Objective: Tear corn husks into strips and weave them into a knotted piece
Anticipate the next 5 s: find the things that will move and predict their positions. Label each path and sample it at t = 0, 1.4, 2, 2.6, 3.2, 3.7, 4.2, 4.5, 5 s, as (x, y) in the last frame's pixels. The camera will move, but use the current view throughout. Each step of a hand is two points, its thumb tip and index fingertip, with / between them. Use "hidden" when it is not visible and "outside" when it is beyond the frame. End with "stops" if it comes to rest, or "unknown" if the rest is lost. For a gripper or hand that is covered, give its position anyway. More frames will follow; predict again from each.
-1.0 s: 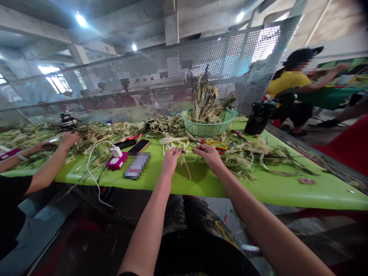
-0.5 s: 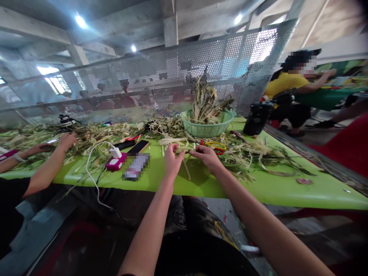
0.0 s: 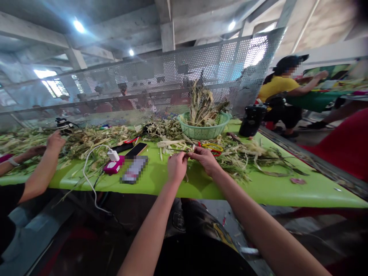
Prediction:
left hand: (187, 157)/(188, 156) (181, 153)/(181, 155) (178, 151)/(169, 143) (185, 152)/(184, 151) (193, 159)/(192, 160) (185, 154)/(184, 151) (187, 156)/(187, 153) (186, 156)/(188, 154) (188, 157)/(192, 154)
right hand: (189, 153)/(191, 154) (187, 154)/(192, 159) (190, 151)/(190, 154) (196, 147)/(196, 149) (191, 151)/(194, 149) (191, 151)/(193, 151) (186, 154)/(189, 152) (187, 153)/(188, 152) (191, 150)/(193, 152)

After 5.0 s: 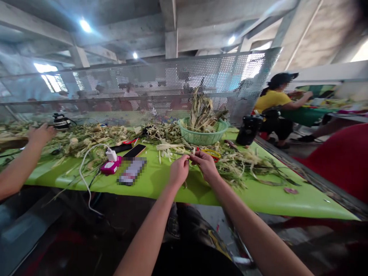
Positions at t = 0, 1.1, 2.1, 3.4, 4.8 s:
left hand: (187, 161)/(192, 159) (185, 157)/(185, 158) (188, 160)/(190, 160) (184, 154)/(184, 157) (189, 160)/(186, 157)
right hand: (191, 154)/(193, 156) (186, 159)/(188, 160) (190, 158)/(191, 159) (185, 159)/(186, 160) (193, 154)/(192, 155)

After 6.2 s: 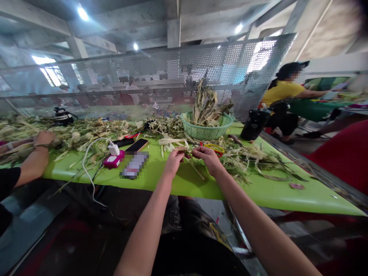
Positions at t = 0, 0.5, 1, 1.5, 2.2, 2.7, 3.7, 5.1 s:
left hand: (185, 153)/(187, 150) (186, 152)/(188, 155) (182, 147)/(180, 150) (179, 145)/(184, 147) (190, 153)/(191, 154) (187, 148)/(190, 155) (189, 149)/(186, 152) (185, 150)/(185, 149)
right hand: (193, 151)/(193, 153) (192, 152)/(193, 154) (189, 154)/(192, 155) (195, 149)/(197, 150) (196, 150)/(197, 140) (192, 151)/(193, 151) (192, 146)/(192, 150) (189, 146)/(189, 141)

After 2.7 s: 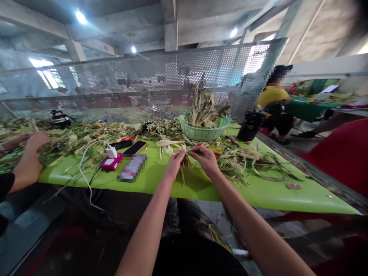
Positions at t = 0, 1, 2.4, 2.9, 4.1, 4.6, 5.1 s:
woven corn husk strips: (186, 156) (187, 154) (182, 153) (182, 158) (181, 151) stops
left hand: (185, 150)/(188, 156) (186, 151)/(184, 154) (182, 152)/(182, 151) (182, 154)/(184, 155) (182, 149)/(181, 152) (177, 148)/(174, 147) (180, 150)/(179, 149)
right hand: (190, 153)/(191, 152) (189, 147)/(189, 151) (186, 147)/(186, 143) (182, 153)/(180, 153) (186, 147)/(183, 147) unknown

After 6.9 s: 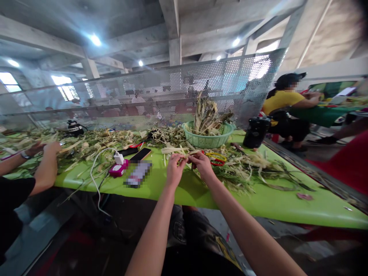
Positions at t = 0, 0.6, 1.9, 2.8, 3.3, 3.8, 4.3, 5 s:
left hand: (188, 159)/(187, 159) (182, 155)/(178, 158) (183, 158)/(181, 161) (181, 159)/(179, 152) (176, 155)/(181, 158) (183, 156)/(180, 160) (181, 156)/(178, 157) (183, 158)/(187, 156)
right hand: (188, 155)/(189, 156) (184, 158)/(186, 161) (182, 162)/(187, 161) (182, 160)/(185, 160) (184, 159)/(185, 157) (187, 155)/(189, 154) stops

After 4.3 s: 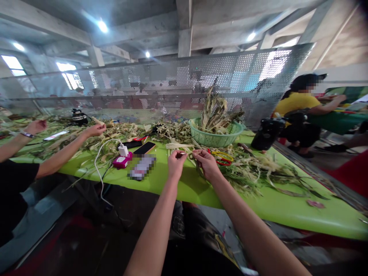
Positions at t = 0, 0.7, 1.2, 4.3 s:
left hand: (188, 153)/(185, 154) (190, 155)/(194, 153) (191, 154)/(189, 155) (186, 156)/(182, 157)

